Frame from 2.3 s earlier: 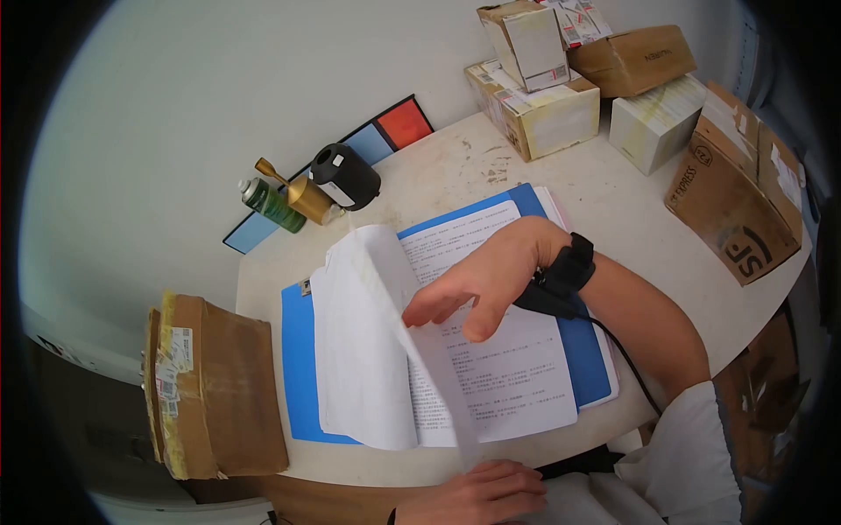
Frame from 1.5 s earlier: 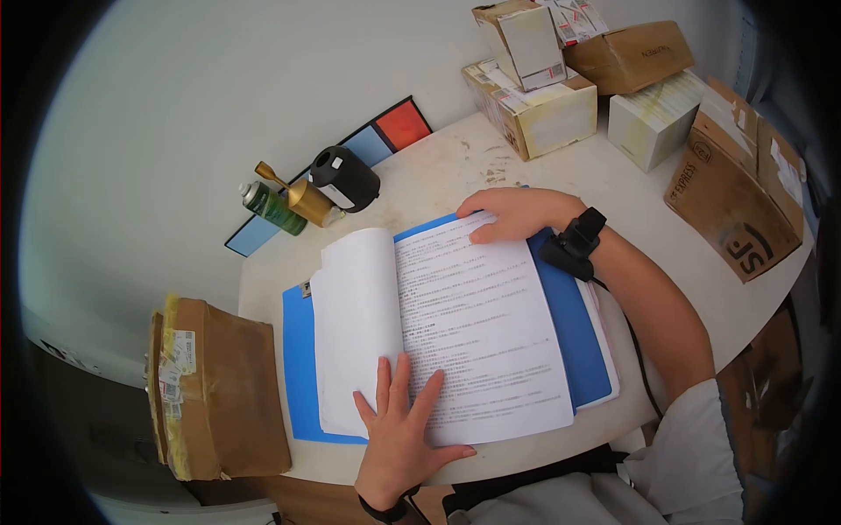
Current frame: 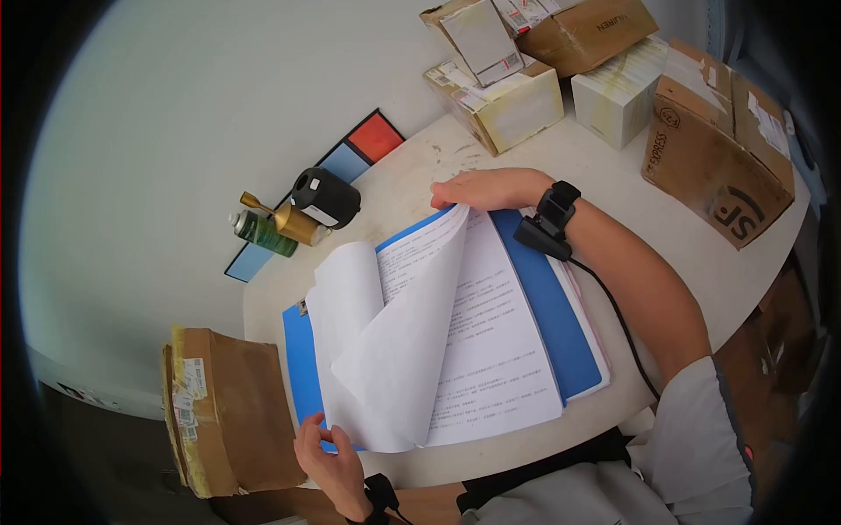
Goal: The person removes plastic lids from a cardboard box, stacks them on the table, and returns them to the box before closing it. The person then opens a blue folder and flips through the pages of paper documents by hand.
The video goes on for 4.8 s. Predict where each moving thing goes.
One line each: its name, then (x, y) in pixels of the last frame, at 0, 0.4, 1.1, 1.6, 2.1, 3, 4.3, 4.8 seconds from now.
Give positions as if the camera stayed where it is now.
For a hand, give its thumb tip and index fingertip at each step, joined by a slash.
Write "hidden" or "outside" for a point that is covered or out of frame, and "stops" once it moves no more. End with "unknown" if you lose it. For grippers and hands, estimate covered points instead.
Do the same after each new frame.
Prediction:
stack of printed paper documents: (423, 339) (431, 334) (410, 338) (405, 337) (406, 338) (400, 344) (398, 340) (409, 334)
left hand: (342, 429)/(334, 427) (450, 416)/(432, 392) (494, 442)/(471, 383) (476, 443)/(458, 387) (472, 436)/(461, 391) (421, 431)/(393, 396) (396, 434)/(358, 402) (482, 434)/(459, 387)
right hand: (433, 189)/(441, 206) (431, 195)/(442, 209) (442, 214)/(442, 218) (443, 217)/(441, 217) (439, 218)/(442, 221) (430, 192)/(440, 209) (426, 186)/(439, 207) (429, 193)/(440, 208)

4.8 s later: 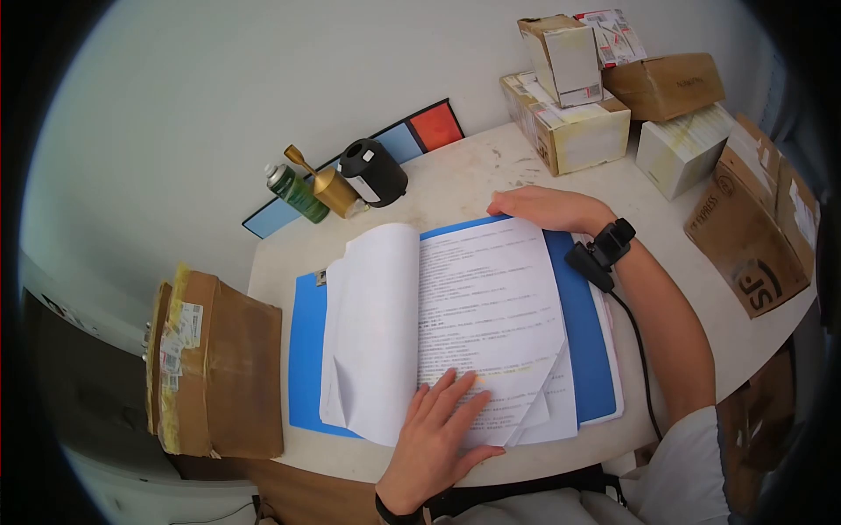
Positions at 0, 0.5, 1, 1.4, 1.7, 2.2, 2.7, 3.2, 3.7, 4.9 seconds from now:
stack of printed paper documents: (444, 331) (448, 334) (452, 333) (457, 327) (448, 333) (445, 332) (448, 335) (442, 334) (429, 337) (426, 338)
left hand: (495, 444)/(485, 393) (362, 420)/(351, 419) (483, 449)/(473, 398) (374, 415)/(369, 403) (330, 429)/(309, 408) (523, 445)/(506, 392) (495, 431)/(488, 408) (319, 425)/(311, 421) (486, 444)/(479, 401) (487, 450)/(479, 395)
right hand: (495, 196)/(495, 213) (499, 180)/(495, 210) (501, 177)/(497, 206) (505, 169)/(500, 197) (498, 180)/(499, 204) (495, 186)/(496, 211) (494, 189)/(497, 211) (499, 177)/(496, 205) (494, 182)/(495, 210) (495, 185)/(494, 210)

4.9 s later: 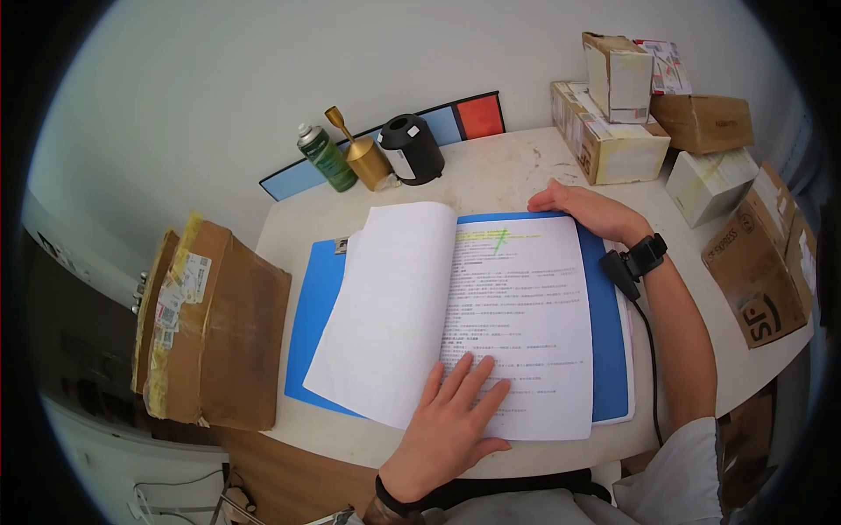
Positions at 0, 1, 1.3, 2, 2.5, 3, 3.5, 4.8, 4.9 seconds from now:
left hand: (506, 441)/(507, 384) (390, 395)/(378, 372) (524, 436)/(524, 387) (512, 429)/(513, 391) (340, 392)/(323, 372) (531, 443)/(533, 389) stops
right hand: (546, 182)/(535, 206) (548, 185)/(536, 207) (546, 189)/(539, 211) (546, 192)/(537, 207) (552, 185)/(536, 206) (543, 196)/(537, 209) stops

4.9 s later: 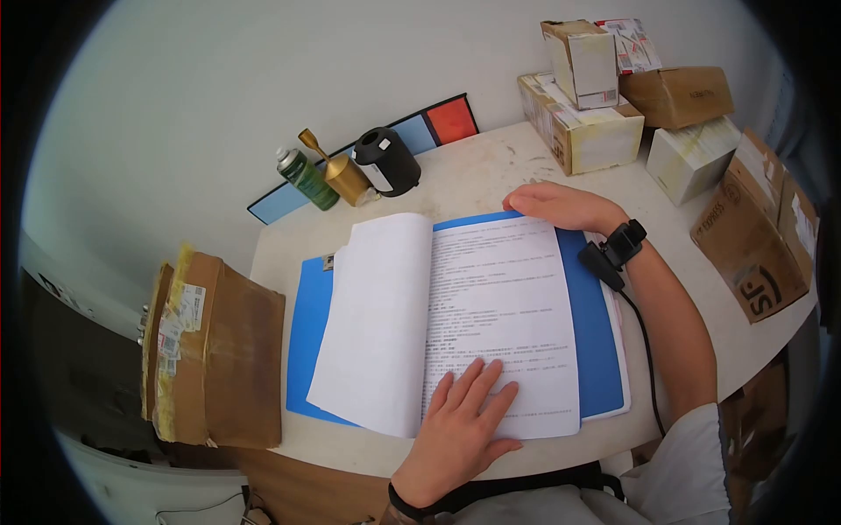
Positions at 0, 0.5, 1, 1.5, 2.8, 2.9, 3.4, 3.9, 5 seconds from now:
left hand: (518, 443)/(516, 388) (505, 424)/(500, 396) (328, 407)/(304, 385) (511, 444)/(509, 390) (515, 441)/(514, 386) (516, 444)/(515, 387) (509, 423)/(506, 390) (343, 405)/(321, 380) (494, 418)/(492, 388)

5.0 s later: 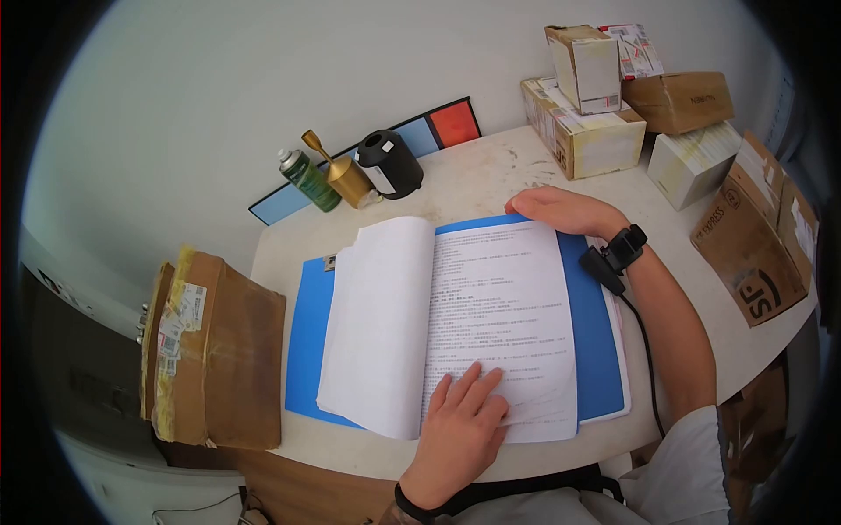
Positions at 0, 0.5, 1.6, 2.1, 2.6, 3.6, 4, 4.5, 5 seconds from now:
stack of printed paper documents: (448, 328) (450, 329) (457, 329) (456, 327) (455, 327) (465, 324) (456, 329) stops
left hand: (495, 420)/(493, 390) (511, 452)/(483, 379) (335, 416)/(309, 395) (516, 443)/(520, 396) (511, 445)/(516, 397) (370, 402)/(364, 388) (480, 440)/(469, 395) (494, 427)/(492, 394) (307, 406)/(288, 386)
right hand: (517, 200)/(513, 211) (516, 200)/(511, 214) (518, 185)/(513, 210) (517, 194)/(512, 212) (516, 195)/(512, 211) (524, 175)/(515, 207) (516, 189)/(513, 213) (514, 193)/(511, 210) (518, 187)/(513, 212)

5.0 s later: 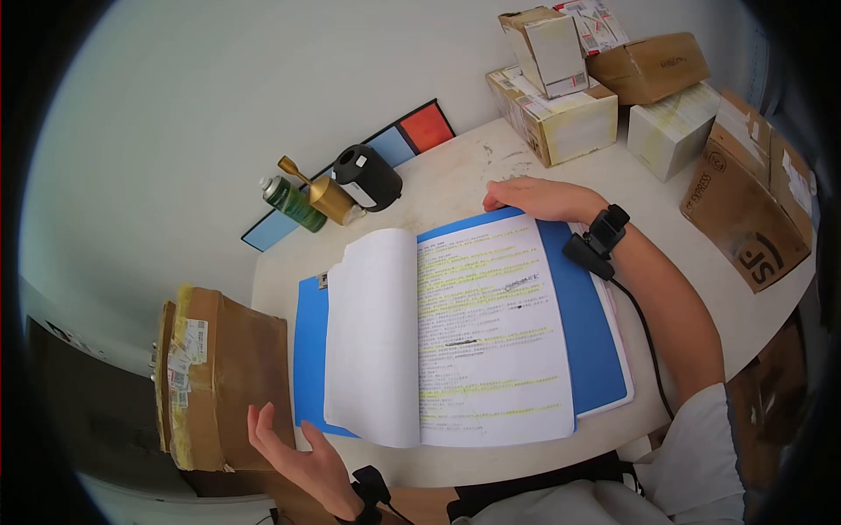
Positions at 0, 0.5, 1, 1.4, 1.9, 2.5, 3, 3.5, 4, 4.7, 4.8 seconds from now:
left hand: (310, 423)/(289, 406) (504, 444)/(494, 387) (500, 432)/(497, 394) (332, 406)/(328, 411) (495, 447)/(476, 384) (490, 432)/(484, 394) (340, 422)/(313, 399) (508, 439)/(500, 394) (360, 414)/(348, 401) (511, 447)/(504, 395) (507, 440)/(501, 398)

